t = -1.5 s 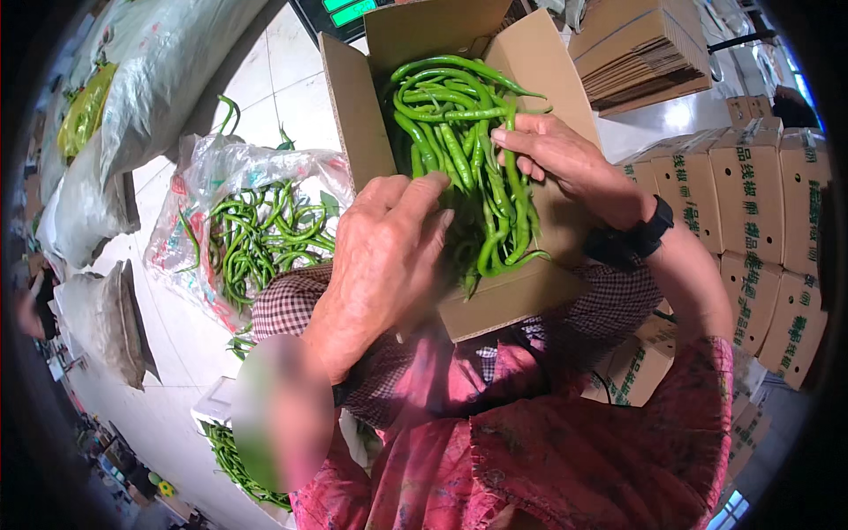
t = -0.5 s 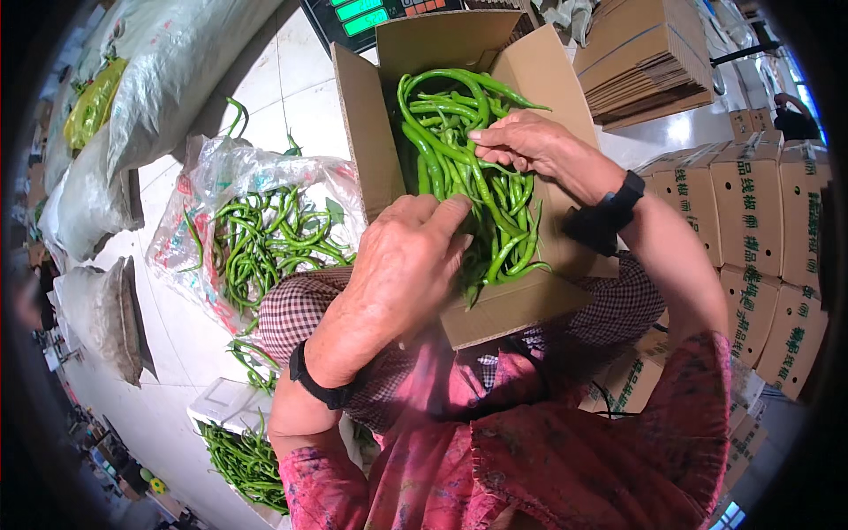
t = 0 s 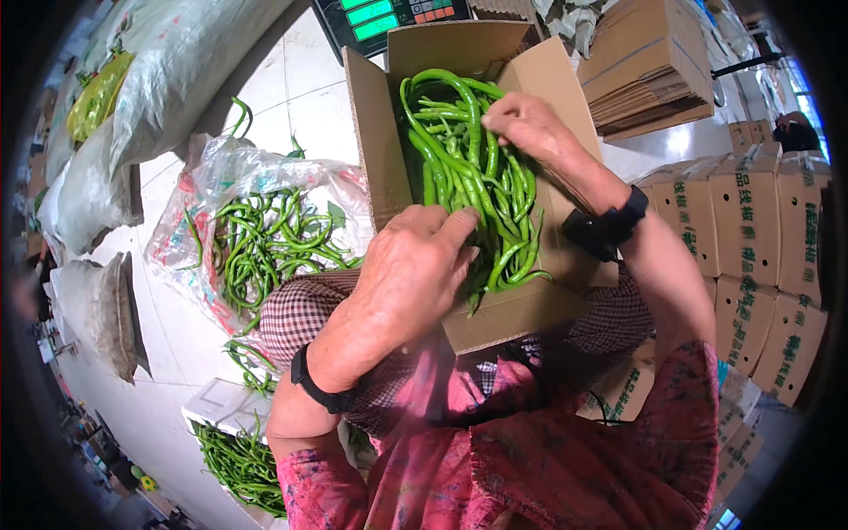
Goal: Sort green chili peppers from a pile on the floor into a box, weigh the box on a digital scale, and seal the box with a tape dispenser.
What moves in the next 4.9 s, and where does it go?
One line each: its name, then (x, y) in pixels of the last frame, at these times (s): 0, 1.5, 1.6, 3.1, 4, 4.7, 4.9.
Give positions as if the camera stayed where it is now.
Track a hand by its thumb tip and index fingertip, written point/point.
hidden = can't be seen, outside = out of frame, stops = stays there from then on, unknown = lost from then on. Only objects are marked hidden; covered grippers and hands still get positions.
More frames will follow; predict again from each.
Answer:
cardboard box of green chili peppers: (477, 185) (468, 193) (465, 194) (472, 189) (460, 200) stops
hooked green chili pepper: (437, 74) (453, 160) (454, 162) hidden hidden hidden hidden
left hand: (464, 256)/(467, 225) (446, 238)/(449, 206) (446, 240)/(450, 208) (406, 124)/(399, 80) (417, 131)/(440, 107) (417, 151)/(467, 137) (415, 151)/(469, 137)
right hand: (483, 120)/(491, 123) (492, 182)/(502, 178) (497, 176)/(505, 175) (479, 180)/(487, 126) (485, 249)/(461, 206) (499, 196)/(494, 156) (529, 275)/(507, 229)

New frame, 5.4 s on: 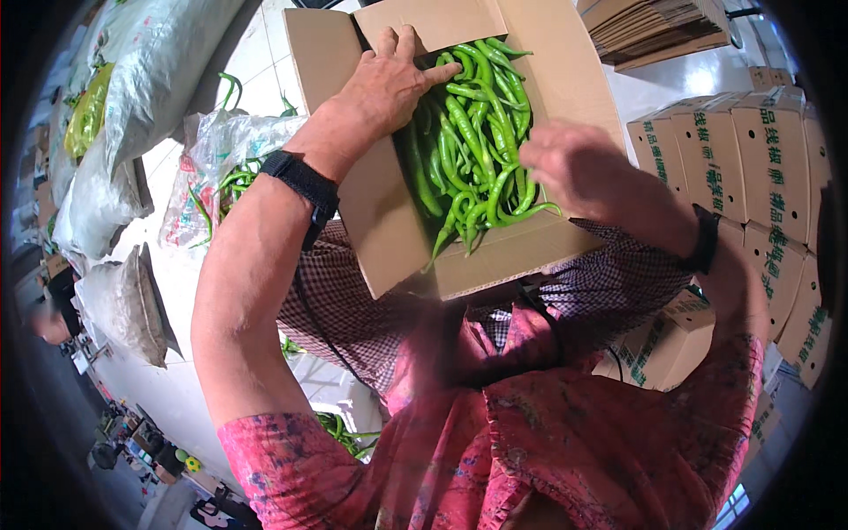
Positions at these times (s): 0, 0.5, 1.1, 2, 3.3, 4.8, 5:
long curved green chili pepper: hidden hidden hidden (409, 27) (407, 115) (460, 8) (464, 32)
left hand: (389, 87)/(454, 62) (385, 89)/(441, 59) (395, 26)/(405, 13) (417, 44)/(414, 43) (369, 101)/(375, 56) (463, 49)/(444, 24) (475, 52)/(460, 49)
right hand: (537, 179)/(542, 168) (512, 174)/(528, 165) (450, 53)/(452, 51) (507, 58)/(520, 37) (488, 65)/(477, 35) (455, 60)/(466, 42) (481, 92)/(485, 79)

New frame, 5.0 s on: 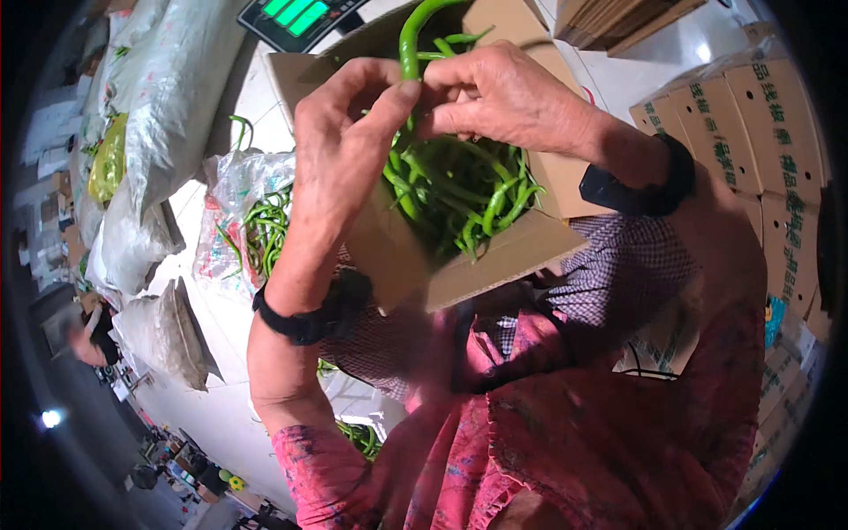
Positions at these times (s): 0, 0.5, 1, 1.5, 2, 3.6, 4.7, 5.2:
long curved green chili pepper: (409, 64) (500, 206) (515, 213) (494, 229) stops
slender green chili pepper: hidden hidden hidden hidden hidden hidden (506, 177) (524, 147)
left hand: (414, 85)/(407, 82) (453, 240)/(459, 225) (473, 232)/(486, 215) (365, 107)/(382, 81) (388, 156)/(406, 134) (383, 126)/(387, 120) (404, 102)/(389, 56) (405, 111)/(397, 57)
right hand: (436, 118)/(444, 102) (566, 125)/(573, 125) (520, 126)/(518, 105) (447, 91)/(451, 74) (481, 140)/(492, 133) (443, 109)/(407, 89) (505, 155)/(501, 131) (495, 111)/(498, 101)

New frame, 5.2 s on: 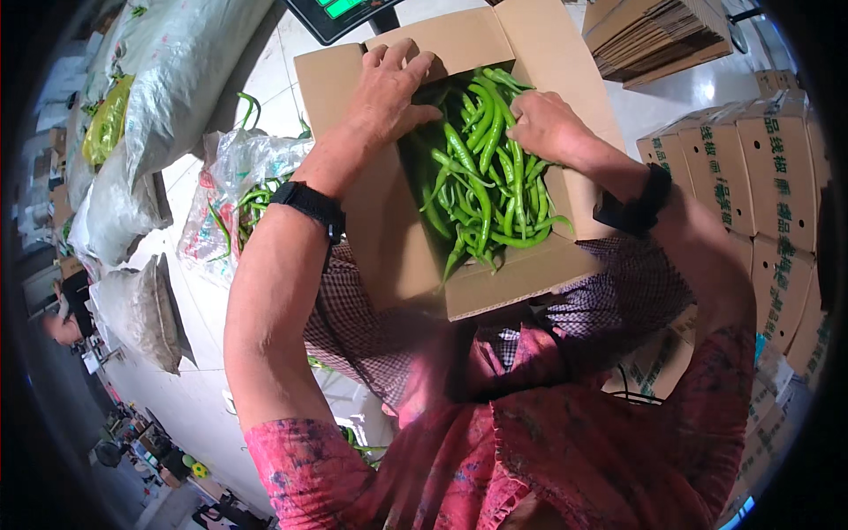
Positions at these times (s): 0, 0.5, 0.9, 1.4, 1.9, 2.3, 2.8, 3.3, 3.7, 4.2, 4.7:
slender green chili pepper: (541, 166) (554, 183) (546, 168) (517, 173) (499, 150) (499, 150) (499, 150) (499, 150) (499, 150) (499, 150) hidden
left hand: (430, 115)/(432, 59) (427, 110)/(428, 58) (425, 110)/(430, 53) (432, 105)/(434, 55) (435, 104)/(443, 57) (433, 105)/(441, 61) (433, 109)/(436, 63) (436, 111)/(439, 68) (439, 109)/(441, 62) (434, 109)/(437, 64) (444, 192)/(448, 92)
right hand: (519, 127)/(522, 118) (509, 142)/(535, 130) (504, 115)/(533, 110) (485, 129)/(508, 118) (529, 314)/(492, 260) (465, 236)/(460, 225) (472, 231)/(466, 213) (497, 256)/(483, 255) (500, 249)/(492, 242) (513, 292)/(527, 267) (480, 214)/(498, 169)

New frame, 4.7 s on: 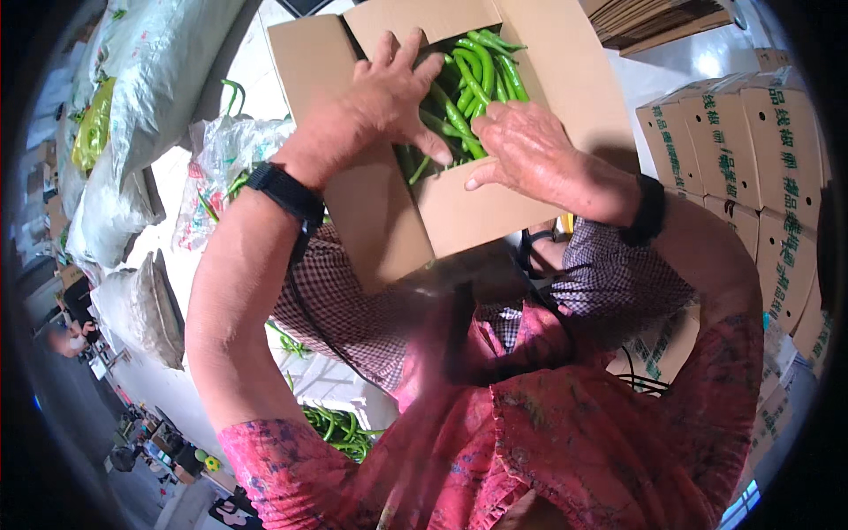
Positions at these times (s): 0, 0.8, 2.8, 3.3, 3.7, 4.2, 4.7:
cardboard box of green chili peppers: (453, 132) (426, 123) (458, 118) (466, 121) (459, 117) (456, 107) (456, 107)
yellow tape dispenser: hidden hidden (585, 194) (585, 194) (589, 200) (734, 94) outside
left hand: (435, 161)/(434, 56) (438, 178)/(443, 69) (462, 19)/outside (429, 7)/outside (435, 9)/outside (586, 115)/(543, 17) (505, 118)/(468, 33)
right hand: (474, 182)/(491, 135) (522, 93)/(542, 108) (601, 119)/(607, 120) (580, 227)/(593, 215) (571, 230)/(578, 223) (687, 132)/(652, 117) (558, 112)/(562, 24)

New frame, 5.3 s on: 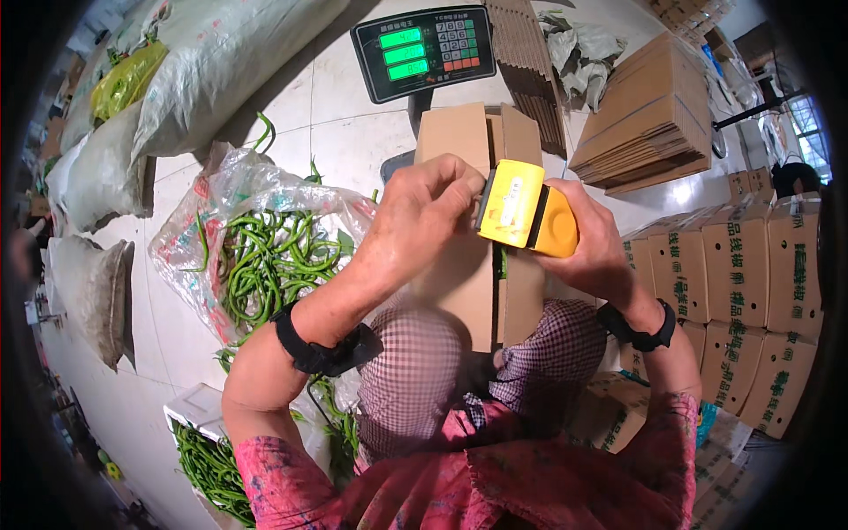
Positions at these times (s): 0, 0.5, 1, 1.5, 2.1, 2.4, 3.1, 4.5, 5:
cardboard box of green chili peppers: (477, 232) (477, 232) (477, 232) (474, 224) (496, 225) (486, 246) (491, 249) (497, 215) (473, 222)
yellow tape dispenser: (522, 209) (480, 213) (474, 195) (488, 175) (528, 192) (514, 203) (506, 206) (592, 204) (567, 214)
left hand: (479, 181)/(477, 200) (348, 197)/(353, 212) (389, 216)/(387, 219) (404, 198)/(398, 188) (488, 163)/(477, 113) (484, 153)/(474, 107) (487, 143)/(468, 114) (490, 148)/(480, 110) (431, 227)/(430, 228)
right hand: (537, 246)/(545, 190) (538, 257)/(534, 197) (536, 234)/(530, 188) (534, 239)/(531, 193) (527, 225)/(528, 184) (525, 226)/(531, 188) (518, 225)/(527, 183) (593, 247)/(594, 210) (560, 265)/(573, 226)

